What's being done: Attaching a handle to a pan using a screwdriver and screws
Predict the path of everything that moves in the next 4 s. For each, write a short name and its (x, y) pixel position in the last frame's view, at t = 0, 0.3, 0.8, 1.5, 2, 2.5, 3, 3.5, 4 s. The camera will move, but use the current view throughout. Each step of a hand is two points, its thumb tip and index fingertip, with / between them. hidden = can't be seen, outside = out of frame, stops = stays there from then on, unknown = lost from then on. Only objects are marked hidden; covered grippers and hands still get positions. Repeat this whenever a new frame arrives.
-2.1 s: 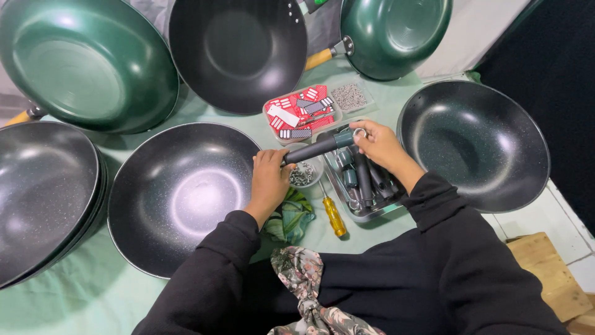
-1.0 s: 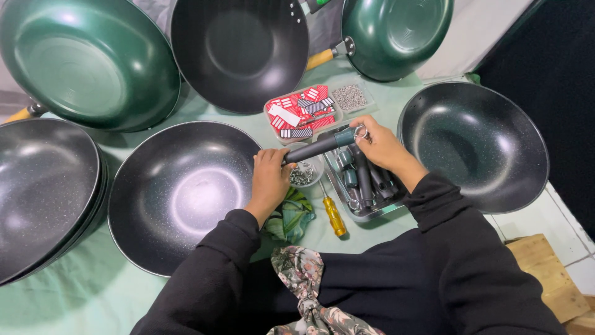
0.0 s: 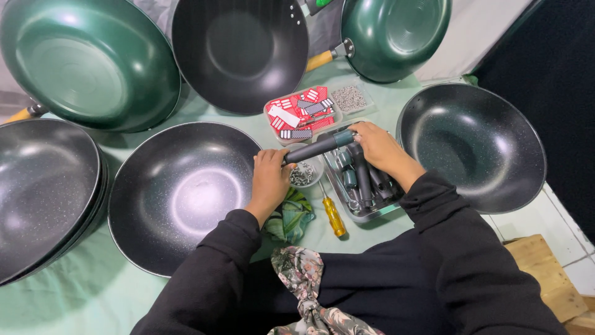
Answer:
right hand: (356, 135)/(349, 128) (357, 134)/(354, 134) (358, 149)/(354, 130) (358, 136)/(352, 134) (359, 131)/(355, 137) (358, 138)/(355, 128) (359, 132)/(354, 126) (360, 139)/(354, 133) (360, 137)/(353, 134)

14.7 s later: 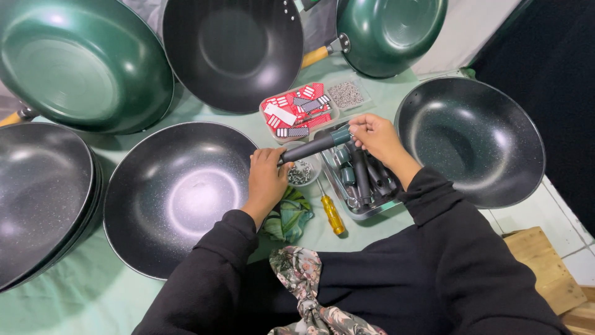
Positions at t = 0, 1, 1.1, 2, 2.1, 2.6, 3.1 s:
right hand: (352, 127)/(351, 123) (352, 132)/(348, 124) (352, 139)/(350, 121) (352, 125)/(351, 135) stops

